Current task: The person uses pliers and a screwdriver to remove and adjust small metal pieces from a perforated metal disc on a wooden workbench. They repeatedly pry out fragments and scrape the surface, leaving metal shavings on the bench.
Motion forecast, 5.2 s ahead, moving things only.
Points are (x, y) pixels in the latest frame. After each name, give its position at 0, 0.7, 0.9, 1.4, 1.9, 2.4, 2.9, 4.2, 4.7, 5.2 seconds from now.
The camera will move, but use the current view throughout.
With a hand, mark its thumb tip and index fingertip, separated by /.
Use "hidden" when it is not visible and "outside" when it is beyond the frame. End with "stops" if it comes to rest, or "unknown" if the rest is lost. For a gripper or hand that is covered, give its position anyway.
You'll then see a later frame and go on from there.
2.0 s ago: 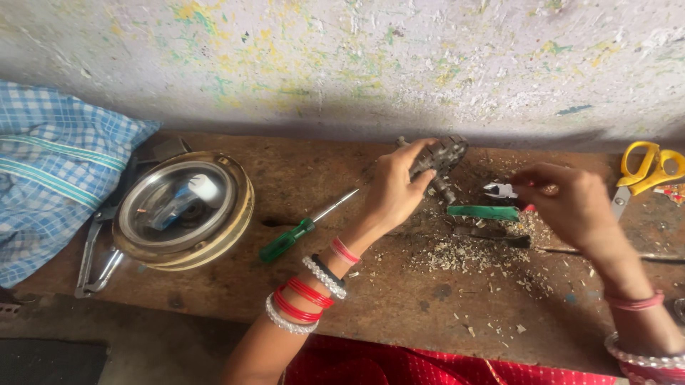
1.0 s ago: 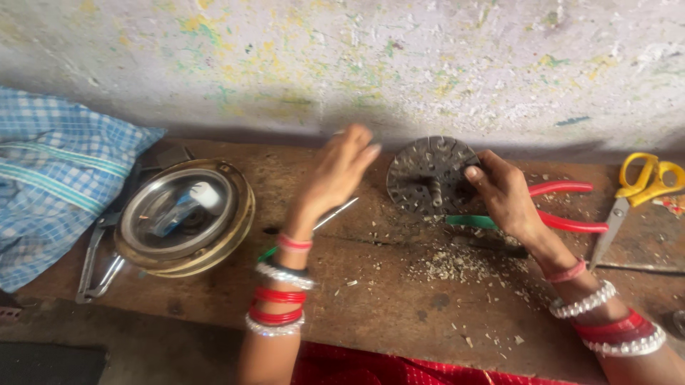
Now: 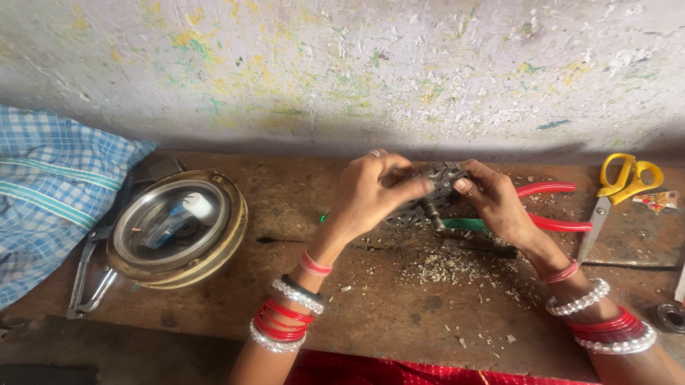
perforated metal disc with shaft: (426, 192) (431, 192) (432, 192) (436, 191) (439, 189) (416, 188) (408, 185) (407, 191) (406, 192) (411, 188)
green-handled screwdriver: (359, 200) (365, 201) (356, 198) (409, 179) (453, 158) (511, 159) (505, 238) (555, 142) (501, 194) (487, 193)
left hand: (418, 182)/(407, 174) (402, 181)/(409, 172) (397, 179)/(405, 169) (426, 195)/(425, 174) (423, 185)/(427, 151) (403, 174)/(395, 171) (391, 172)/(386, 167) (395, 182)/(391, 171) (409, 189)/(394, 159) (412, 189)/(415, 166)
right hand: (457, 184)/(448, 176) (414, 197)/(395, 181) (406, 192)/(385, 174) (480, 164)/(471, 164) (521, 142)/(516, 135) (593, 126)/(581, 126) (533, 210)/(522, 193) (522, 148)/(521, 142) (484, 189)/(492, 176) (467, 190)/(475, 181)

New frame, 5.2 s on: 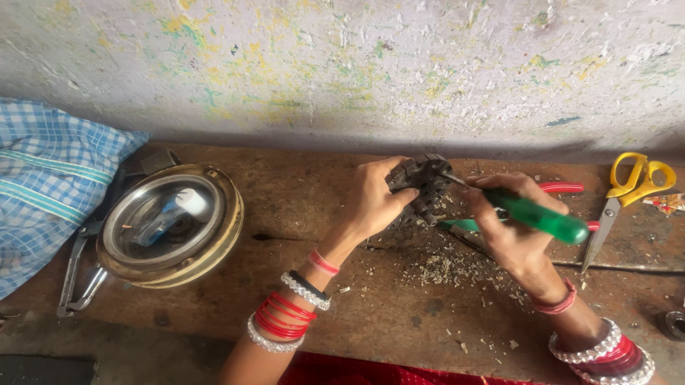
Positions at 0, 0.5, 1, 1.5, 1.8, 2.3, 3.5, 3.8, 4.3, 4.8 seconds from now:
green-handled screwdriver: (503, 200) (523, 191) (522, 182) (507, 177) (507, 167) (517, 168) (512, 172) (523, 153) (492, 209) (519, 174)
right hand: (478, 193)/(486, 183) (482, 179)/(495, 174) (468, 164)/(470, 165) (456, 157)/(462, 169) (447, 162)/(452, 165) (456, 174)/(452, 163) (454, 172)/(451, 167) (460, 164)/(458, 162) (447, 176)/(443, 174) (455, 171)/(456, 166)

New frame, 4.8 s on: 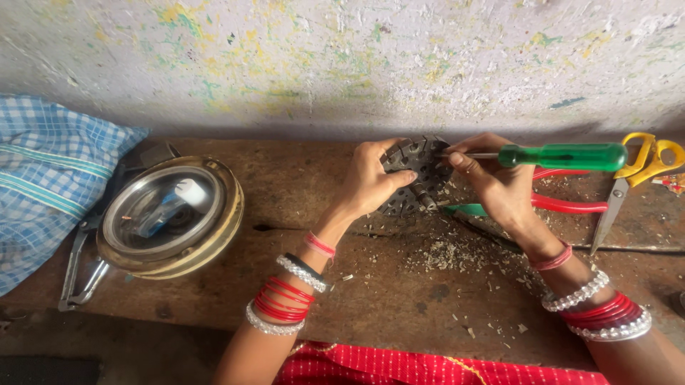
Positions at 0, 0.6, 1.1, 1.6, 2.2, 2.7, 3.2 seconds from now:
green-handled screwdriver: (518, 156) (513, 180) (521, 173) (511, 171) (518, 160) (514, 161) (509, 186)
left hand: (412, 177)/(414, 146) (412, 174)/(414, 147) (407, 169)/(407, 144) (411, 168)/(413, 143) (412, 171)/(413, 148) (412, 169)/(415, 146) (404, 165)/(401, 144)
right hand: (453, 155)/(454, 150) (457, 156)/(452, 153) (471, 144)/(464, 154) (464, 147)/(461, 156) (472, 148)/(462, 155) (466, 145)/(455, 152) (471, 152)/(464, 164)

